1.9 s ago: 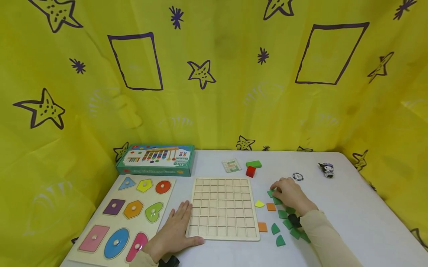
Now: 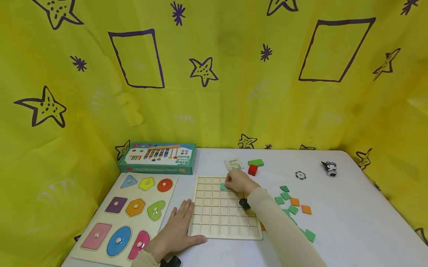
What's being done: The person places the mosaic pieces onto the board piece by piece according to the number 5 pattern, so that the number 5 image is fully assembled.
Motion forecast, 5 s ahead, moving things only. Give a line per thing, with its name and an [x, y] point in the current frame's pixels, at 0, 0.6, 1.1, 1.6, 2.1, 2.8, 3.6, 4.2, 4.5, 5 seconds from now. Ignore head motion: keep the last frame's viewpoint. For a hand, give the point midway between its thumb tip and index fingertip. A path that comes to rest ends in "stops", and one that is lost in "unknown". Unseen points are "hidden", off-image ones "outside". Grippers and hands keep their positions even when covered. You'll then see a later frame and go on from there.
green quarter-circle tile: [285, 188] [285, 188] [283, 188] [276, 187] [265, 181] [215, 187] stops
green square tile: [286, 196] [286, 196] [286, 196] [286, 196] [286, 196] [286, 196] [286, 196] [286, 196] [282, 195] [278, 189]
right hand: [228, 186] [273, 177] [288, 189] [279, 188] [267, 183] [219, 189] [239, 185] [287, 197] [286, 197] [282, 191]

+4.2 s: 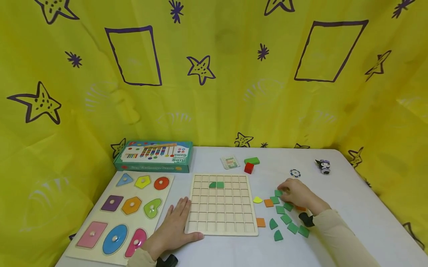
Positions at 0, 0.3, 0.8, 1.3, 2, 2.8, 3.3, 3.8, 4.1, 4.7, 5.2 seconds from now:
green square tile: [278, 194] [277, 192] [274, 187] [231, 182] stops
green square tile: [275, 200] [275, 200] [275, 200] hidden hidden hidden [274, 199] [274, 195] [266, 190] [242, 185] [235, 184]
right hand: [283, 194] [281, 194] [277, 189] [235, 185] [231, 184] [250, 180] [276, 198] [276, 197] [268, 191] [244, 187] [238, 185]

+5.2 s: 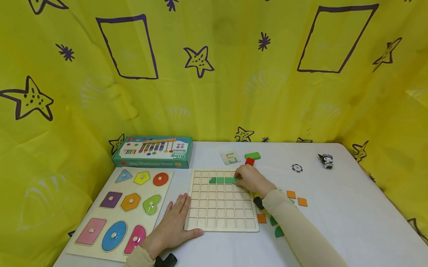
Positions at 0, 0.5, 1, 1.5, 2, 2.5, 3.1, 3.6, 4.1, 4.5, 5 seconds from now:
orange square tile: [269, 198] [269, 198] [269, 198] [268, 196] [244, 189] [214, 187] stops
orange square tile: [291, 194] [291, 194] [291, 194] [291, 194] [291, 194] [291, 194] [291, 194] [291, 194] [291, 193] [284, 185] [251, 186]
right hand: [238, 181] [239, 182] [273, 188] [271, 199] [246, 191] [218, 190] [216, 190] [281, 187] [295, 195] [287, 188] [254, 188]

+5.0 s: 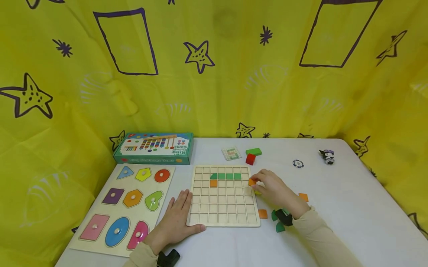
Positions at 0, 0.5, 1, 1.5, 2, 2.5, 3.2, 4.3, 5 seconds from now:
orange square tile: [252, 182] [216, 189] stops
orange square tile: [263, 214] [263, 214] [263, 214] [263, 214] [263, 214] [262, 213] [249, 193] [222, 191] [222, 191]
right hand: [255, 184] [220, 192] [217, 193] [230, 190] [262, 201] [264, 214] [251, 196] [226, 195] [305, 199]

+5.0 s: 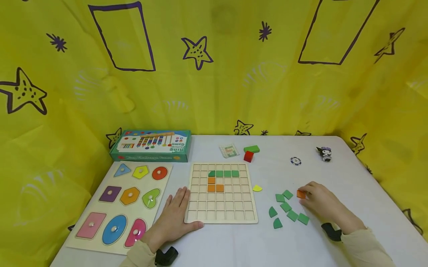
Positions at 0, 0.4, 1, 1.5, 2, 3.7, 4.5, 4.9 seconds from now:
orange square tile: [301, 194] [301, 194] [260, 184] [232, 189] [227, 188] stops
yellow quarter-circle tile: [257, 188] [257, 188] [257, 188] hidden hidden hidden [263, 191] [242, 187]
right hand: [302, 196] [303, 197] [264, 186] [236, 192] [232, 190] [260, 190] [265, 193] [244, 190]

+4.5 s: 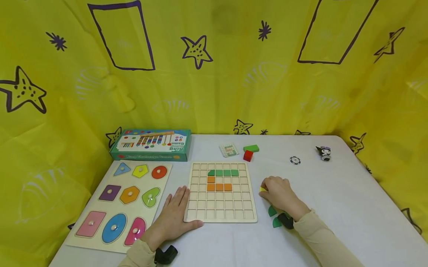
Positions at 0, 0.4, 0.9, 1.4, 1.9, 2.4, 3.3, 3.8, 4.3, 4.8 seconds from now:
yellow quarter-circle tile: [263, 190] [242, 187] [236, 186] stops
green square tile: [279, 197] [279, 197] [279, 197] [279, 197] [279, 197] [277, 194] [237, 194] stops
green square tile: [287, 194] [287, 194] [287, 194] [287, 194] [287, 194] [287, 194] [287, 194] [286, 193] [285, 193] [274, 190]
right hand: [264, 192] [243, 189] [237, 189] [250, 184] [282, 198] [276, 196] [239, 198] [275, 189] [291, 197] [277, 193]

